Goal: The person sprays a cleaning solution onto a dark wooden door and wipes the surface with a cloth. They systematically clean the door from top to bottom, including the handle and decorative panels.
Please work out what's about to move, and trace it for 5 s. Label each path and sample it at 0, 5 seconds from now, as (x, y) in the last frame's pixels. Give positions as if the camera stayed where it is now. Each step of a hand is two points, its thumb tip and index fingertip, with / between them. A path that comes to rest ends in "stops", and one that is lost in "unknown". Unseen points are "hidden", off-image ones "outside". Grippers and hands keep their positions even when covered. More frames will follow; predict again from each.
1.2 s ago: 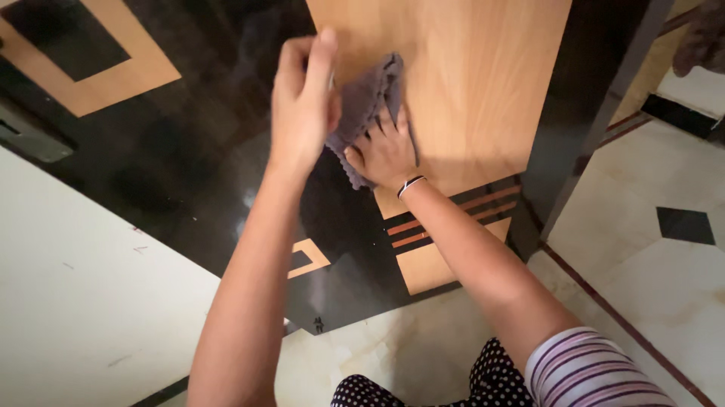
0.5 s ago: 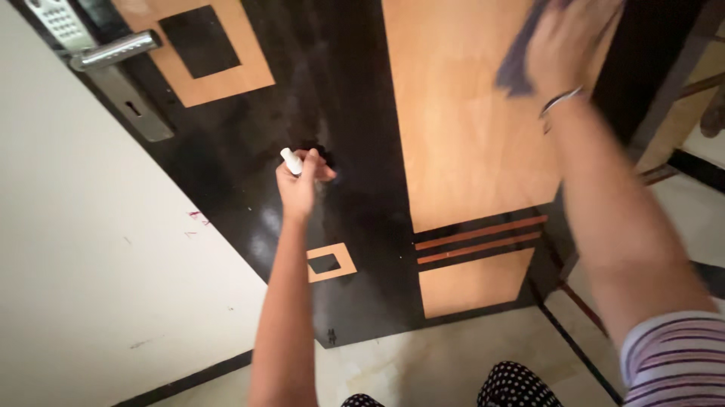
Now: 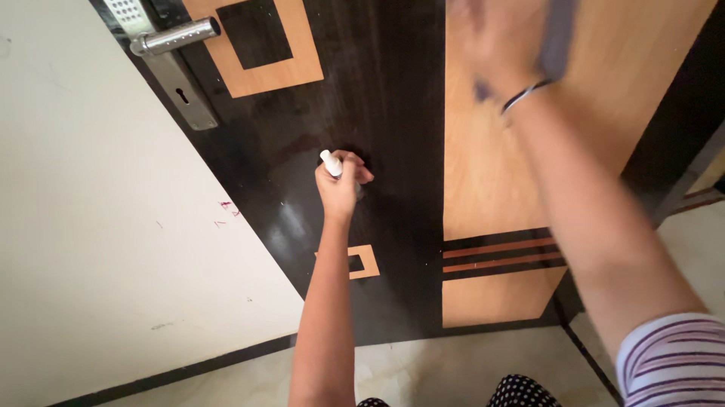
purple-grey cleaning cloth: (538, 43) (691, 86)
right hand: (461, 9)/(476, 3) outside

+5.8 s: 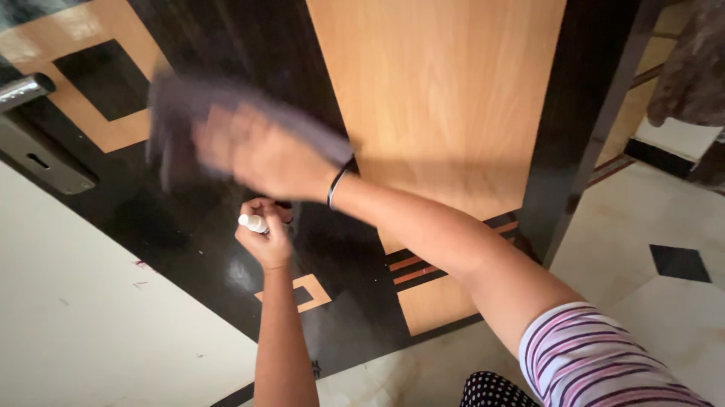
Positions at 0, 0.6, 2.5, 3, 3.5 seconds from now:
purple-grey cleaning cloth: (221, 122) hidden hidden hidden (335, 81)
small clear spray bottle with white nozzle: (258, 225) (260, 223) (262, 226) (265, 225) (274, 228)

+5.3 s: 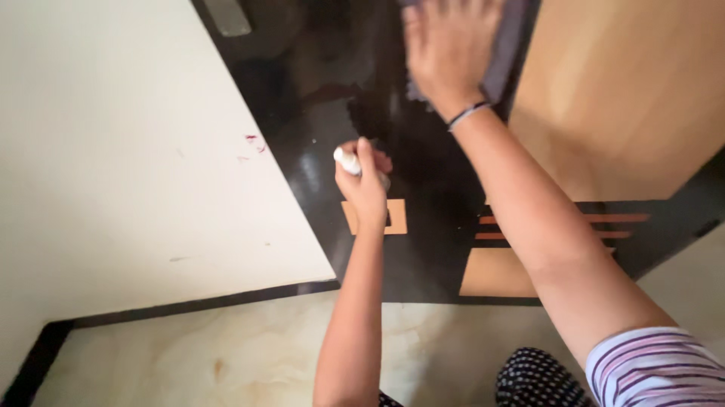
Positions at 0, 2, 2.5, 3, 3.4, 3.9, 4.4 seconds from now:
purple-grey cleaning cloth: (481, 51) hidden hidden (449, 77) (365, 210) (354, 166) (338, 103)
small clear spray bottle with white nozzle: (353, 165) (337, 193) (389, 191) (366, 228) (333, 240) (345, 233) (339, 244)
left hand: (362, 144)/(367, 149) (315, 150)/(344, 147) (380, 148)/(407, 158) (384, 220)/(372, 215) (344, 236)/(295, 217) (355, 237)/(302, 207) (350, 249)/(308, 212)

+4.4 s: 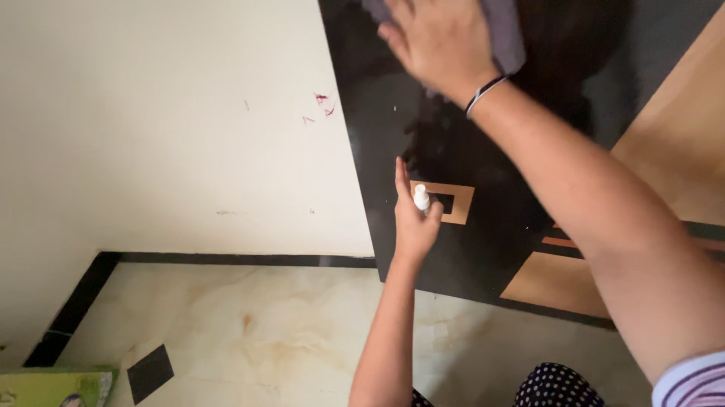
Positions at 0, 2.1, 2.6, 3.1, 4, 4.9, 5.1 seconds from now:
purple-grey cleaning cloth: (470, 34) outside outside (711, 11) (592, 84) outside outside
small clear spray bottle with white nozzle: (423, 200) (473, 162) (483, 164) (486, 171) (478, 158) (608, 139) (647, 125)
left hand: (434, 207)/(395, 160) (492, 150)/(483, 140) (502, 149)/(498, 141) (507, 159)/(502, 152) (497, 147)/(489, 139) (625, 128)/(597, 128) (666, 103)/(644, 130)
right hand: (387, 33)/outside outside outside (651, 31)/(678, 32) (571, 118)/(589, 97) outside outside

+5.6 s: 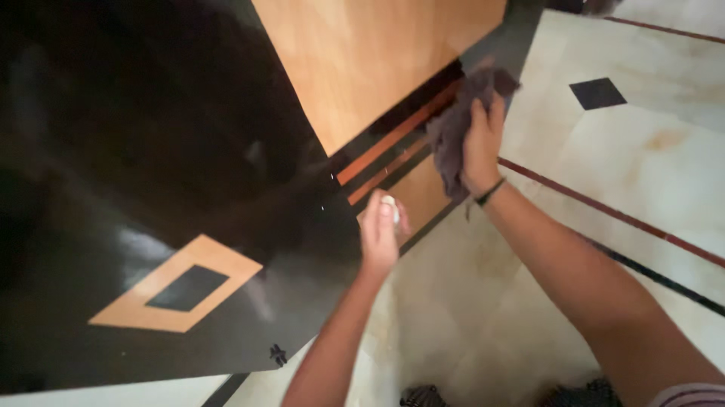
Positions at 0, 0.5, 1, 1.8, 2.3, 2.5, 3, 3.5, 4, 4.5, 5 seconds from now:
purple-grey cleaning cloth: (464, 124) (480, 196) (511, 160) (484, 202) (480, 205) (477, 209) (466, 209) (459, 216) (455, 212) (460, 210) (451, 214)
small clear spray bottle with white nozzle: (393, 216) (317, 285) (322, 314) (389, 80) outside outside outside outside outside outside outside
left hand: (384, 206)/(397, 211) (274, 251)/(314, 252) (282, 268)/(327, 286) (384, 15)/(393, 49) outside outside outside outside outside outside outside
right hand: (477, 106)/(481, 86) (487, 162)/(477, 150) (523, 126)/(509, 115) (478, 169)/(459, 162) (484, 176)/(468, 175) (482, 180)/(466, 179) (475, 185)/(458, 178) (468, 191)/(454, 181) (468, 191)/(454, 180) (472, 189)/(459, 177) (465, 194)/(452, 180)

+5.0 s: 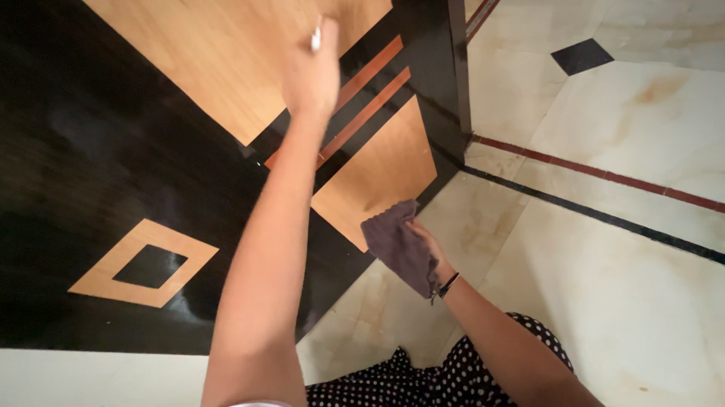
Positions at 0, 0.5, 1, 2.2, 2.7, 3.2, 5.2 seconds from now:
purple-grey cleaning cloth: (400, 245) (416, 245) (437, 237) (106, 153) (409, 66) (329, 104) (352, 74)
small clear spray bottle with white nozzle: (317, 43) (216, 185) (172, 243) (123, 322) (80, 355) (116, 341) (134, 332)
left hand: (327, 18)/(329, 57) (191, 149)/(222, 190) (172, 225)/(189, 247) (131, 297)/(144, 299) (86, 327)/(107, 323) (122, 317)/(136, 312) (138, 309)/(150, 305)
right hand: (409, 224)/(398, 211) (420, 221)/(408, 212) (442, 215)/(432, 205) (98, 131)/(65, 112) (398, 54)/(414, 40) (318, 89)/(325, 73) (369, 24)/(371, 5)

